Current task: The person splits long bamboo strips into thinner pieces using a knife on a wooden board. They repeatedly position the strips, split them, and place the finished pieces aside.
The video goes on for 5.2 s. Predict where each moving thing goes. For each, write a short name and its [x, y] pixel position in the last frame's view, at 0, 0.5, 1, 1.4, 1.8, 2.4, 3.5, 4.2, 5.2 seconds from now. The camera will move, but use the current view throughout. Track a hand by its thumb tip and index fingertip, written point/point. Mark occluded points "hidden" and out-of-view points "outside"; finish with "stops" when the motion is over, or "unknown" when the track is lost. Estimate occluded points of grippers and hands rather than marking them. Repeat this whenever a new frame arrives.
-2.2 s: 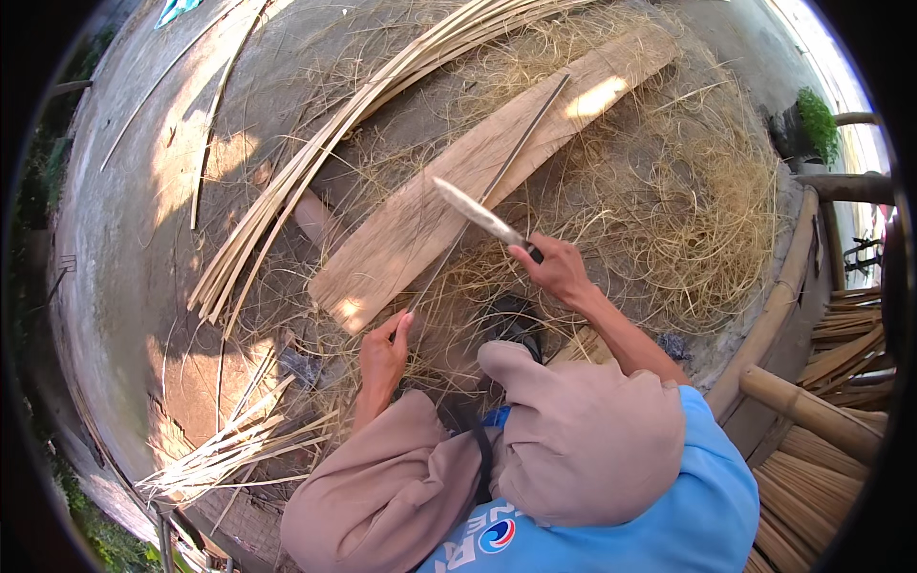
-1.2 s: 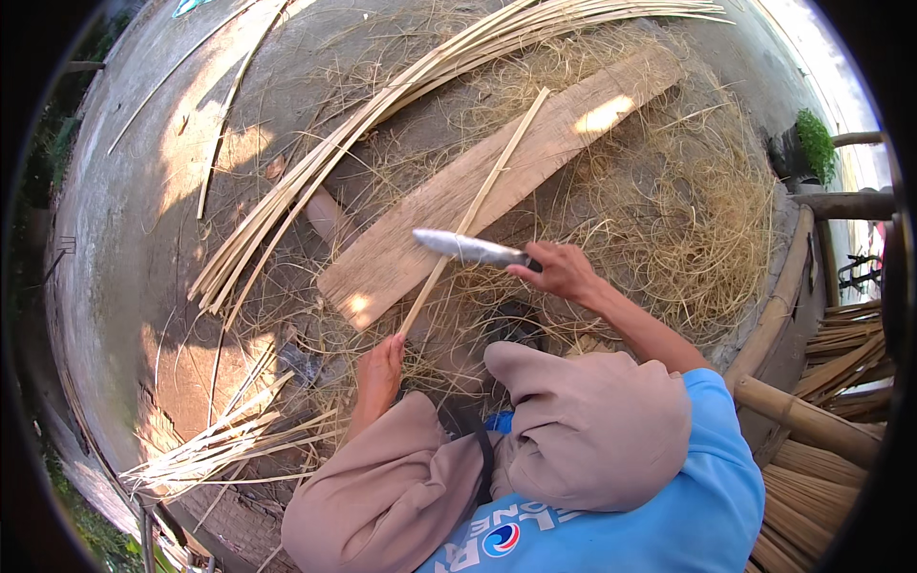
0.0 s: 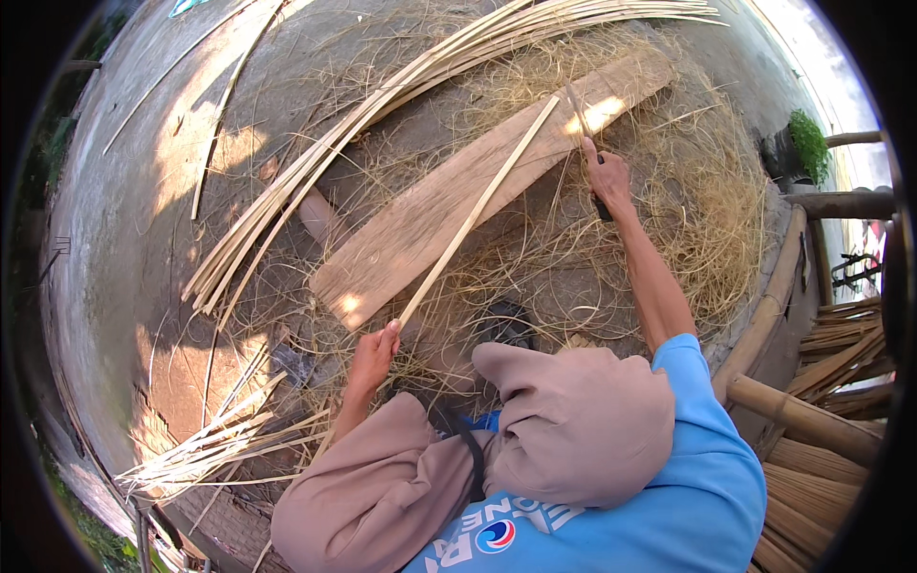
large knife with black handle: [589, 143] [568, 138] [545, 167] [502, 194] [615, 142] [474, 234] [525, 181] [593, 159] [586, 173]
pale shaved bamboo strip: [405, 315] [408, 316] [406, 311] [405, 308] [399, 310] [401, 317] [392, 320] [357, 328] [232, 393]
left hand: [396, 319]/[391, 354] [403, 326]/[406, 337] [407, 316]/[404, 308] [407, 312]/[402, 305] [398, 318]/[392, 312] [403, 330]/[393, 336] [385, 343]/[377, 330] [359, 346]/[354, 340] [330, 363]/[350, 350]
right hand: [580, 145]/[589, 176] [575, 156]/[596, 184] [539, 197]/[553, 222] [514, 226]/[537, 235] [601, 140]/[614, 165] [504, 244]/[531, 249] [541, 210]/[561, 219] [590, 162]/[611, 160] [371, 307]/[376, 288]

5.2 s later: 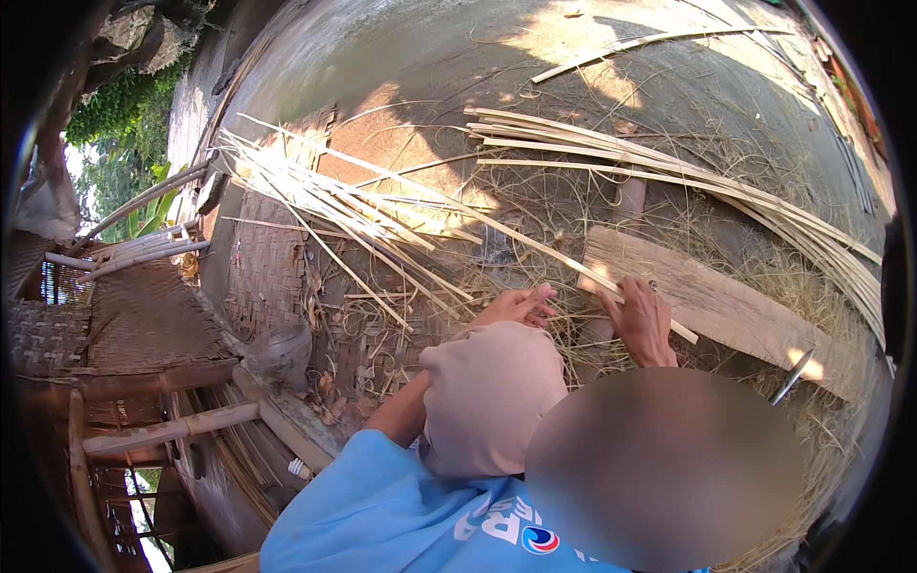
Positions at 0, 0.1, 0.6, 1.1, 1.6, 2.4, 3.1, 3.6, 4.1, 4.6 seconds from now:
large knife with black handle: [787, 384] [787, 384] [787, 384] [787, 384] [784, 386] [763, 457] [736, 342] [739, 355] [745, 340] [666, 332]
pale shaved bamboo strip: [458, 205] [439, 207] [343, 215] [336, 219] hidden hidden hidden hidden hidden hidden
long bamboo strip with one dark side: [705, 186] [705, 186] [705, 186] [705, 186] [736, 196] [796, 143] [760, 319] [760, 327] [743, 319] [746, 313]
left hand: [545, 284]/[553, 293] [559, 292]/[572, 295] [443, 259]/[455, 262] [354, 220]/[361, 225] [548, 158]/[543, 149] [574, 81]/[555, 88] [588, 319]/[559, 332] [589, 321]/[558, 334] [516, 318]/[487, 330] [560, 314]/[532, 325]
right hand: [607, 293]/[624, 289] [582, 303]/[595, 295] [559, 333]/[566, 312] [589, 331]/[593, 326] [754, 392]/[777, 402] [755, 453]/[739, 447] [719, 350]/[713, 373] [705, 376]/[706, 395] [728, 365]/[724, 388] [676, 360]/[675, 381]

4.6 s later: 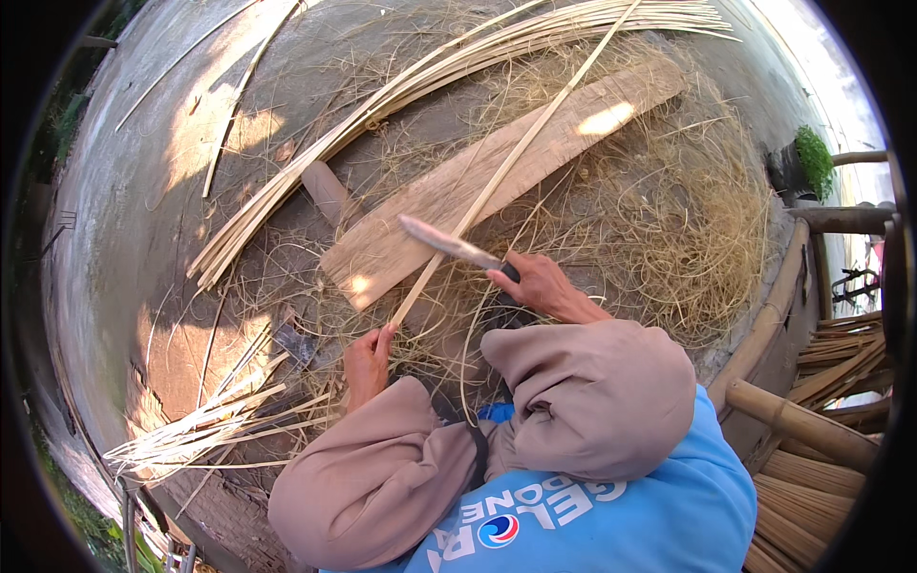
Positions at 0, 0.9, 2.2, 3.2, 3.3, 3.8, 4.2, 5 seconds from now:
large knife with black handle: [466, 251] [540, 167] [524, 172] [485, 227] [450, 290] [525, 217] [480, 243] [477, 330]
left hand: [385, 331]/[380, 359] [365, 372]/[365, 397] [395, 318]/[393, 338] [406, 303]/[410, 334] [412, 302]/[415, 332] [403, 313]/[409, 341] [399, 312]/[397, 336] [337, 233]/[320, 241]
right hand: [503, 253]/[526, 262] [541, 211]/[561, 224] [541, 197]/[562, 213] [557, 197]/[575, 214] [496, 303]/[507, 289] [544, 248]/[564, 262] [511, 266]/[531, 266] [500, 345]/[502, 331]

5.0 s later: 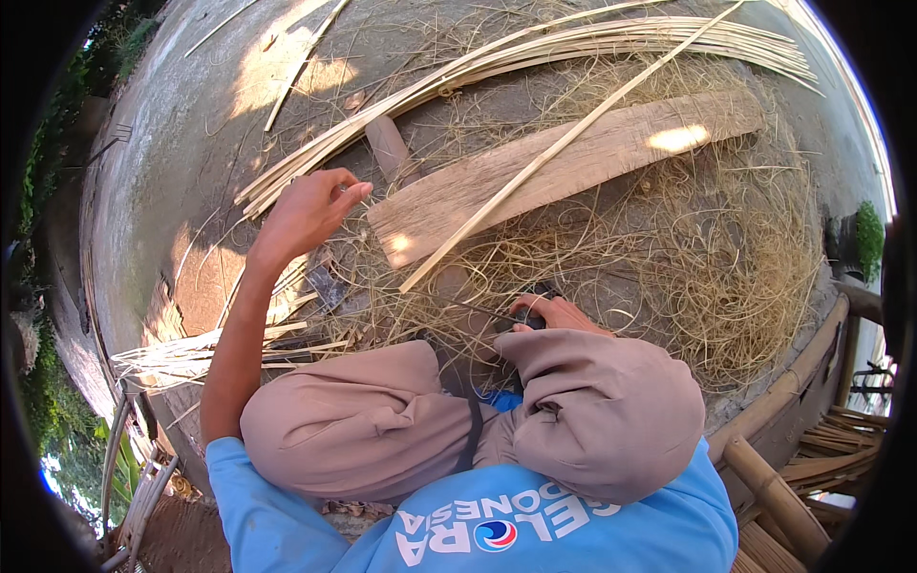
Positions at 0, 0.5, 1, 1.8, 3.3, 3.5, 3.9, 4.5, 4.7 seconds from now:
large knife with black handle: [499, 314] [450, 278] [496, 230] [495, 233] [511, 211] [518, 194] [441, 288] [447, 271] [467, 245]
long bamboo strip with one dark side: [569, 138] [584, 119] [565, 119] [558, 123] [558, 114] [555, 112] [560, 111] [550, 113] [551, 113]
left hand: [380, 193]/[364, 198] [560, 143]/[545, 149] [567, 127]/[557, 130] [566, 129]/[555, 132] [559, 116]/[555, 126] [557, 119]/[553, 132] stops
right hand: [519, 335]/[525, 321] [494, 314]/[488, 302] [501, 275]/[501, 266] [503, 284]/[501, 272] [522, 256]/[519, 258] [515, 244]/[518, 236] [474, 310]/[473, 288] [481, 282]/[482, 269] [473, 301]/[474, 282]

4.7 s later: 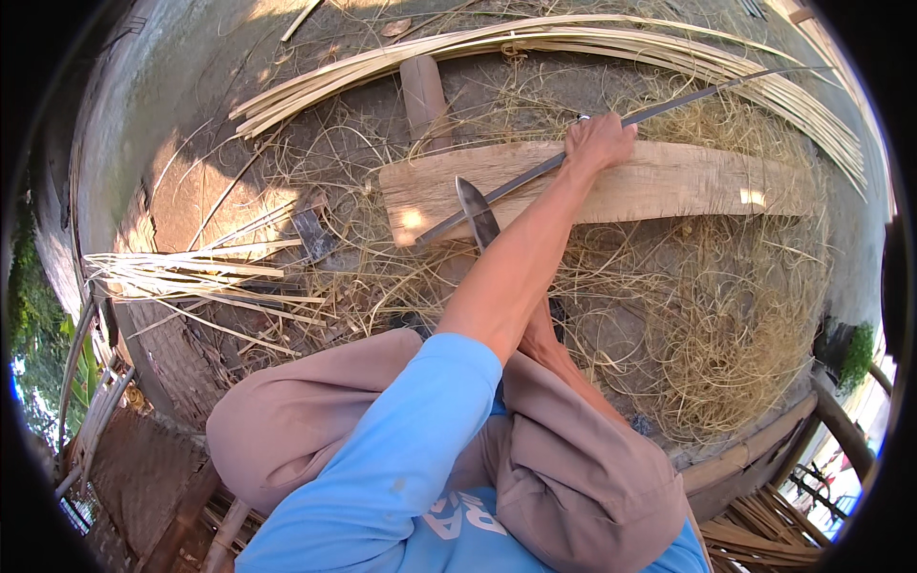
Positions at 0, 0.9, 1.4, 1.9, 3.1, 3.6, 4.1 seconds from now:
large knife with black handle: [487, 238] [552, 256] [561, 261] [665, 240] [689, 195] [612, 203] [579, 216]
long bamboo strip with one dark side: [626, 122] [662, 193] [672, 198] [641, 156] [585, 181] [606, 166] [586, 185]
left hand: [635, 131]/[612, 139] [512, 249]/[479, 250] [483, 222]/[488, 239] [468, 254]/[461, 249] [339, 327]/[342, 314] [418, 279]/[405, 284] [326, 338]/[321, 335]
right hand: [478, 304]/[483, 281] [524, 269]/[527, 239] [529, 273]/[536, 245] [636, 243]/[648, 242] [679, 199]/[681, 225] [606, 244]/[619, 265] [619, 241]/[637, 260]

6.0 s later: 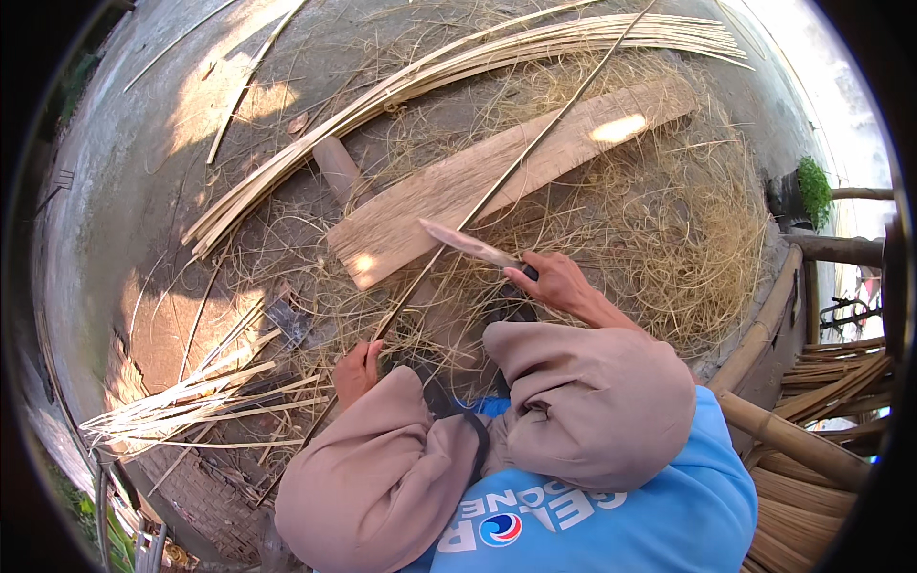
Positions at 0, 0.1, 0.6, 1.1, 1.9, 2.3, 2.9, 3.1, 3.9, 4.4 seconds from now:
large knife with black handle: [484, 251] [585, 155] [449, 305] [541, 182] [509, 206] [549, 169] [472, 240] [612, 164] [453, 294] [612, 157]
long bamboo strip with one dark side: [483, 203] [485, 209] [480, 203] [477, 195] [475, 211] [476, 223] [468, 227] [467, 239] [470, 221] [461, 241]
left hand: [379, 341]/[372, 350] [358, 371]/[355, 371] [394, 307]/[389, 286] [395, 308]/[389, 286] [409, 298]/[399, 311] [395, 323]/[388, 331] [350, 387]/[349, 395] [326, 408]/[328, 412] [400, 295]/[390, 324] [330, 380]/[324, 404]
right hand: [526, 236]/[549, 248] [587, 169]/[602, 194] [490, 305]/[510, 298] [542, 203]/[559, 223] [518, 236]/[537, 251] [547, 196]/[564, 218] [505, 255]/[529, 257] [606, 168]/[610, 197] [488, 304]/[515, 296] [612, 163]/[625, 187]

